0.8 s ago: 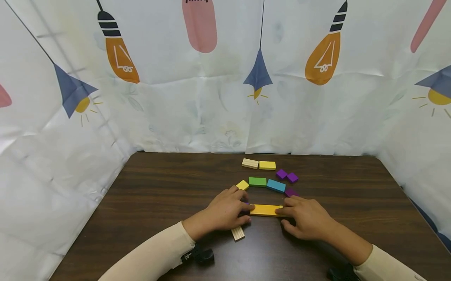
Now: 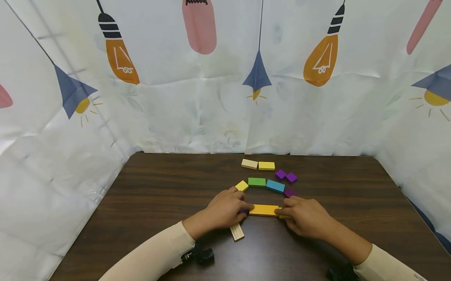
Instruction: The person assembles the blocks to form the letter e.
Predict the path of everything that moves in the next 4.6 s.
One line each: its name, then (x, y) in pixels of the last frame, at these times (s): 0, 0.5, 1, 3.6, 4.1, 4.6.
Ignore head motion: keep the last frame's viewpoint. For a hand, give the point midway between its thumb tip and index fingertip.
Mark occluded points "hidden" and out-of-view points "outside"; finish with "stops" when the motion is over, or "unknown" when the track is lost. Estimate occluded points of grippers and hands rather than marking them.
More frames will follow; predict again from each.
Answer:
yellow rectangular block: (266, 165) (266, 165) (266, 165) hidden (275, 165) (279, 184)

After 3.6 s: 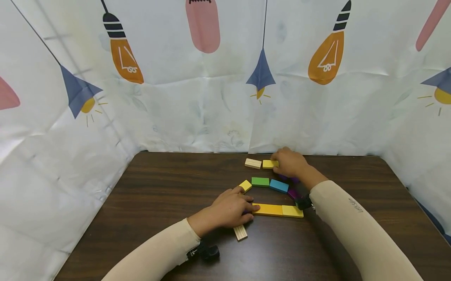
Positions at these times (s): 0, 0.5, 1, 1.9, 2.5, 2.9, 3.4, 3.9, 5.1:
yellow rectangular block: hidden (279, 164) (283, 184) (280, 217) (273, 230) (267, 238) (261, 245) (257, 247) (256, 248)

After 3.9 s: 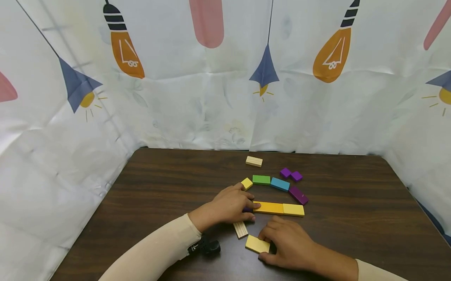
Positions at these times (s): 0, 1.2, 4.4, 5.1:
natural wood rectangular block: (254, 161) (254, 161) (266, 167) (273, 185)
right hand: (250, 253) (254, 226) (262, 171) (269, 190)

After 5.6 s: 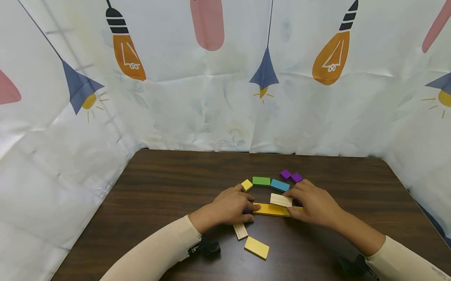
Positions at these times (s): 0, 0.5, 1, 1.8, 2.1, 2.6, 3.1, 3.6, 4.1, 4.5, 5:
natural wood rectangular block: (281, 201) (286, 217) (285, 230) (284, 247) (283, 251) stops
right hand: (277, 206) (284, 222) (282, 234) (278, 251) (278, 256) (276, 259) (276, 259) (279, 240) (288, 196) (288, 182) (287, 180)

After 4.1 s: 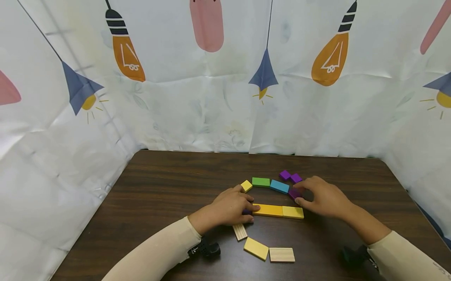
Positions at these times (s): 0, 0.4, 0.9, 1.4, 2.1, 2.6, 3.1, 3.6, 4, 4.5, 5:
small purple square block: (296, 178) (296, 178) (296, 178) (298, 179) (303, 195) (303, 213) (301, 227) (300, 241) (300, 248) (300, 252) (300, 252)
right hand: (287, 197) (288, 183) (286, 181) (289, 183) (295, 200) (294, 217) (292, 232) (290, 246) (290, 253) (288, 257) (286, 231)

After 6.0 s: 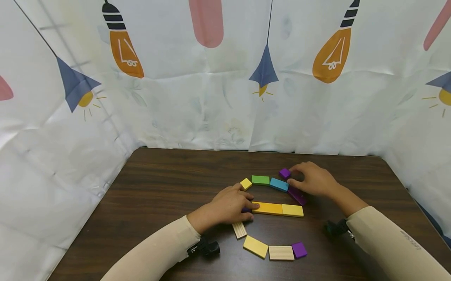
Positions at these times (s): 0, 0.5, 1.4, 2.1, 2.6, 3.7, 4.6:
small purple square block: (285, 173) (285, 172) (293, 182) (304, 202) (308, 220) (310, 243) (310, 244)
right hand: (281, 178) (276, 175) (285, 185) (296, 206) (299, 224) (301, 248) (298, 245)

